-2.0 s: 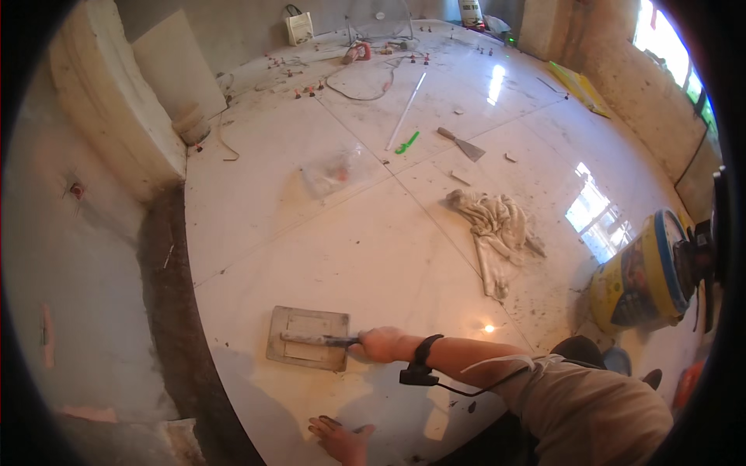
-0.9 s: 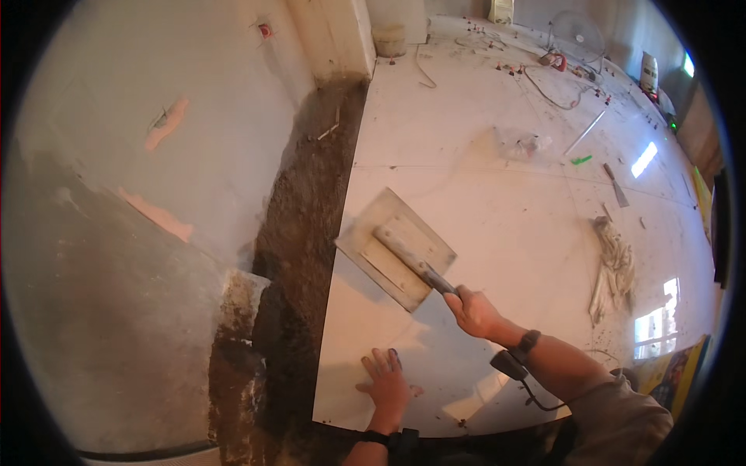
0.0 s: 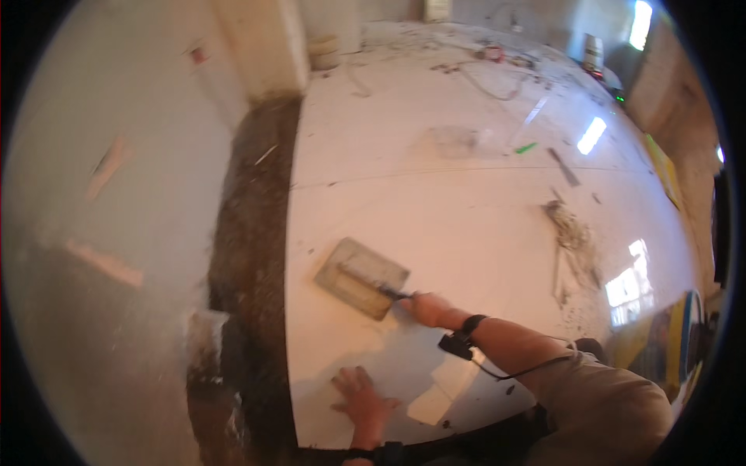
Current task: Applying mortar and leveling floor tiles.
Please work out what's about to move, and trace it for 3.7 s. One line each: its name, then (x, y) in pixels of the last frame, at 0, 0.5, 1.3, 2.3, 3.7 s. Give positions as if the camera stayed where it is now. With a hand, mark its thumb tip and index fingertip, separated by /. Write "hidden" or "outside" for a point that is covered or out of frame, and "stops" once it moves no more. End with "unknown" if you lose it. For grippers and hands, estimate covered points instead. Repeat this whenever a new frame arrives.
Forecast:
left hand: (400, 400)/(360, 368) (395, 408)/(357, 370) (360, 373)/(340, 352) (373, 367)/(356, 354) unknown
right hand: (402, 300)/(416, 305) (407, 307)/(417, 313) (585, 417)/(585, 417) (596, 428)/(599, 428) (613, 435)/(613, 436)

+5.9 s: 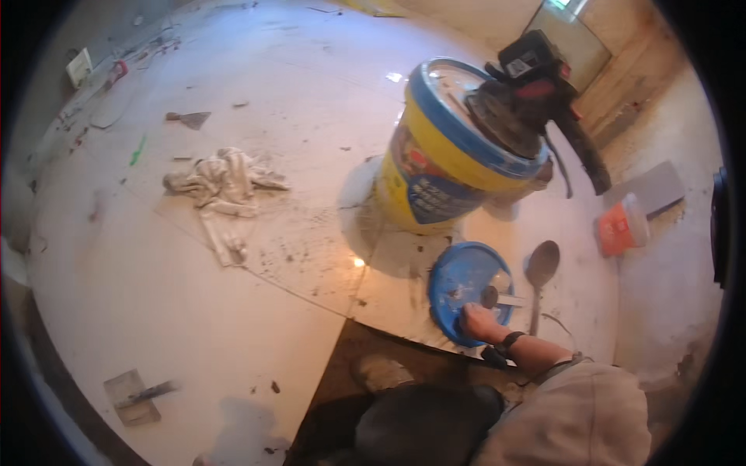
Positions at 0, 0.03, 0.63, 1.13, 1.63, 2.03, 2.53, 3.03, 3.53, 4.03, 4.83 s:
small grey tile chip: hidden hidden hidden outside outside outside (242, 383) (168, 441) (168, 448) (174, 451) (82, 383)
small grey tile chip: hidden hidden (466, 308) hidden hidden hidden (261, 375) (194, 329) hidden hidden hidden
left hand: (205, 459)/(204, 460) (205, 459)/(204, 459) (206, 458)/(203, 461) (207, 462)/(207, 462) (213, 461)/(212, 461) (205, 459)/(206, 460) (245, 380)/(259, 369) (168, 431)/(175, 432) (168, 442)/(165, 446) (174, 446)/(169, 448) (81, 375)/(82, 378)
right hand: (463, 316)/(468, 314) (464, 315)/(469, 313) (463, 316)/(463, 310) (470, 309)/(469, 308) (469, 312)/(470, 306) (469, 296)/(469, 295) (266, 372)/(256, 366) (195, 336)/(197, 330) (134, 338)/(126, 319) (141, 342)/(134, 321) (156, 351)/(143, 325)

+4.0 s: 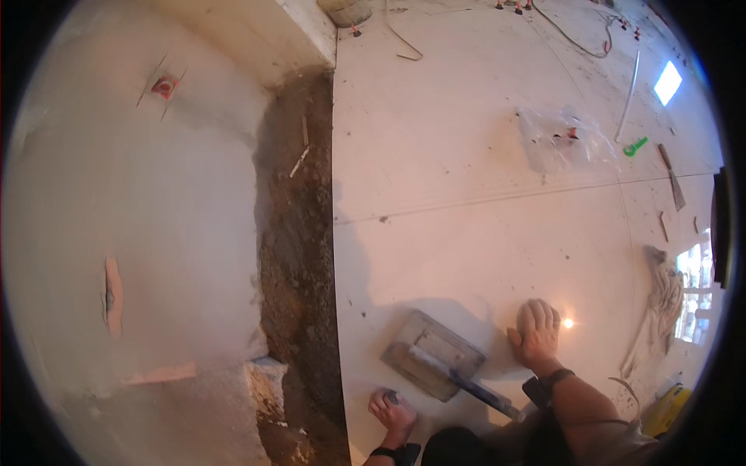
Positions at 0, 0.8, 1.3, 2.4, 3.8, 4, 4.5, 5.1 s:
rubber tile beater paddle with handle: (434, 355) (434, 355) (434, 355) (434, 355) (434, 355) (434, 355) (422, 334) (413, 302)
small grey tile chip: (390, 397) (340, 236) (340, 233) (343, 231) (398, 267) (376, 361) (388, 374) (388, 371)
left hand: (396, 394)/(387, 389) (349, 229)/(345, 231) (350, 229)/(347, 233) (353, 229)/(346, 231) (403, 276)/(391, 257) (382, 358)/(366, 346) (394, 375)/(373, 365) (394, 375)/(377, 364)
right hand: (514, 331)/(528, 306) (512, 347)/(528, 316) (511, 354)/(531, 321) (511, 353)/(530, 322) (516, 340)/(530, 310) (514, 338)/(528, 310) (454, 369)/(468, 375) (447, 343)/(456, 346)

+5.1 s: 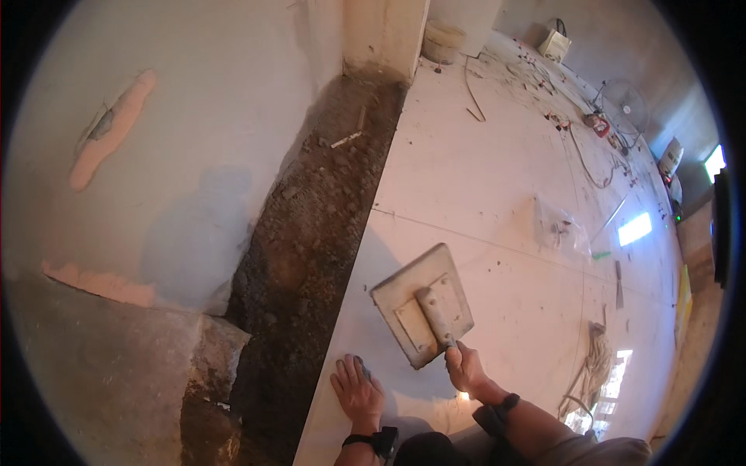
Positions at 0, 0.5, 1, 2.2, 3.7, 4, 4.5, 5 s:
rubber tile beater paddle with handle: (423, 305) (441, 319) (453, 316) (470, 339) (498, 344) (514, 338) stops
small grey tile chip: (365, 370) (365, 371) (365, 370) (417, 235) hidden (422, 328) (424, 335) (428, 338)
left hand: (371, 375)/(355, 360) (372, 375)/(354, 358) (372, 376)/(354, 359) (428, 248)/(414, 223) (430, 368)/(417, 321) (432, 367)/(418, 321) (433, 372)/(424, 324) (438, 371)/(428, 325)
right hand: (449, 348)/(446, 356) (460, 348)/(460, 358) (472, 342)/(471, 353) (487, 381)/(487, 389) (516, 374)/(510, 374) (530, 357)/(527, 360) (579, 281)/(577, 280) (576, 282)/(577, 281)

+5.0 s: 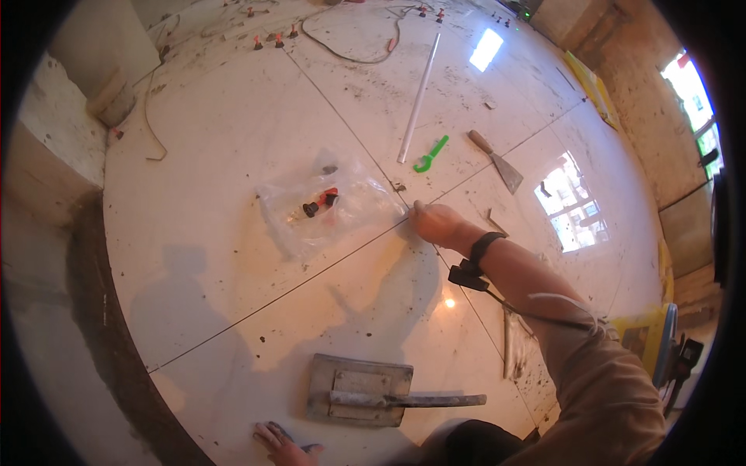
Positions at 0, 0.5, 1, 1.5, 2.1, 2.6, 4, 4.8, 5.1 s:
small grey tile chip: (416, 206) (419, 211) (408, 214) (415, 198) (412, 207) (428, 213) (438, 262) (543, 413) (556, 436)
left hand: (320, 447)/(271, 423) (315, 448)/(267, 424) (317, 447)/(269, 427) (319, 448)/(270, 428) (322, 449)/(272, 428) (320, 447)/(272, 426) (320, 446)/(271, 423) (352, 453)/(339, 445) outside
right hand: (419, 221)/(420, 217) (423, 226)/(421, 225) (422, 221)/(418, 217) (420, 209)/(416, 205) (421, 214)/(421, 210) (427, 217)/(432, 227) (438, 264)/(440, 264) (556, 452)/(554, 456) (554, 438)/(553, 437)

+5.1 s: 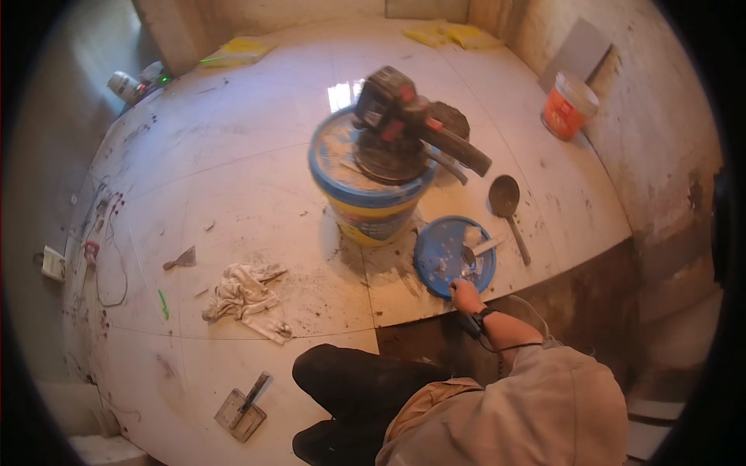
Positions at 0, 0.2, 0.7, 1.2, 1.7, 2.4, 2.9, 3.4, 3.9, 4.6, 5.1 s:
rubber tile beater paddle with handle: (241, 415) (241, 415) (241, 415) (241, 415) (241, 415) (241, 415) (241, 415) (241, 415) (242, 416) (254, 422) (247, 420)
small grey tile chip: hidden hidden hidden hidden outside (224, 438) (228, 439) (225, 439) (273, 465) (298, 462) (324, 457)
left hand: (335, 443)/(335, 446) (346, 447)/(346, 452) outside outside outside (227, 437)/(217, 439) (230, 437)/(221, 440) (226, 438)/(218, 441) (279, 452)/(266, 461) (309, 450)/outside (323, 452)/(308, 461)
right hand: (451, 290)/(452, 289) (451, 281)/(452, 277) (453, 279)/(456, 281) (449, 274)/(453, 275) (349, 309)/(351, 309) (192, 352)/(194, 352) (193, 352)/(195, 351) (238, 393)/(238, 382) (250, 410)/(262, 401) (266, 411)/(271, 399) (259, 403)/(261, 391)

